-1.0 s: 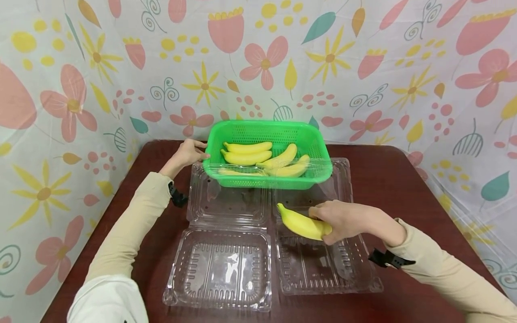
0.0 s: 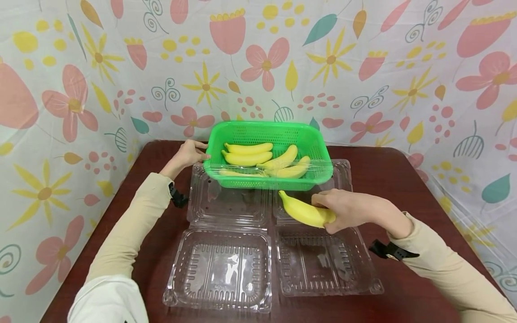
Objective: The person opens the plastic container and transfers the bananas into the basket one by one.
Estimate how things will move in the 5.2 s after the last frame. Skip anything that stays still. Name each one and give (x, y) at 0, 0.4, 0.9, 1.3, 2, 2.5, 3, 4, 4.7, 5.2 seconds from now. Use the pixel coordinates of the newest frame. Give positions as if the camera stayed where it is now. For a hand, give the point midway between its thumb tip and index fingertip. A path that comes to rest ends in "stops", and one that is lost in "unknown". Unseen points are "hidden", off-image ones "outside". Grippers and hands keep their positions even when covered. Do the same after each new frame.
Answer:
yellow banana: (306, 212) (306, 208) (305, 202) (304, 196) (302, 185) (300, 184) (302, 177) (302, 162) (297, 159) (294, 156)
right hand: (331, 220) (330, 215) (328, 208) (327, 203) (326, 193) (323, 190) (325, 185) (322, 170) (317, 166) (313, 162)

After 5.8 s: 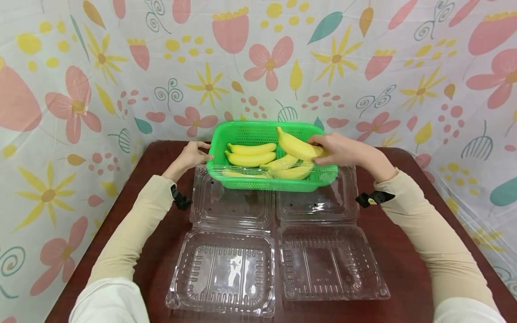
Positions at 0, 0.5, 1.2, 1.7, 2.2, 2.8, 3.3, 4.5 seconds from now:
yellow banana: (300, 148) (301, 144) (297, 150) (296, 157) (297, 163) (298, 166) (297, 161) (297, 161)
right hand: (318, 154) (319, 150) (315, 156) (318, 162) (320, 165) (317, 168) (314, 164) (324, 145)

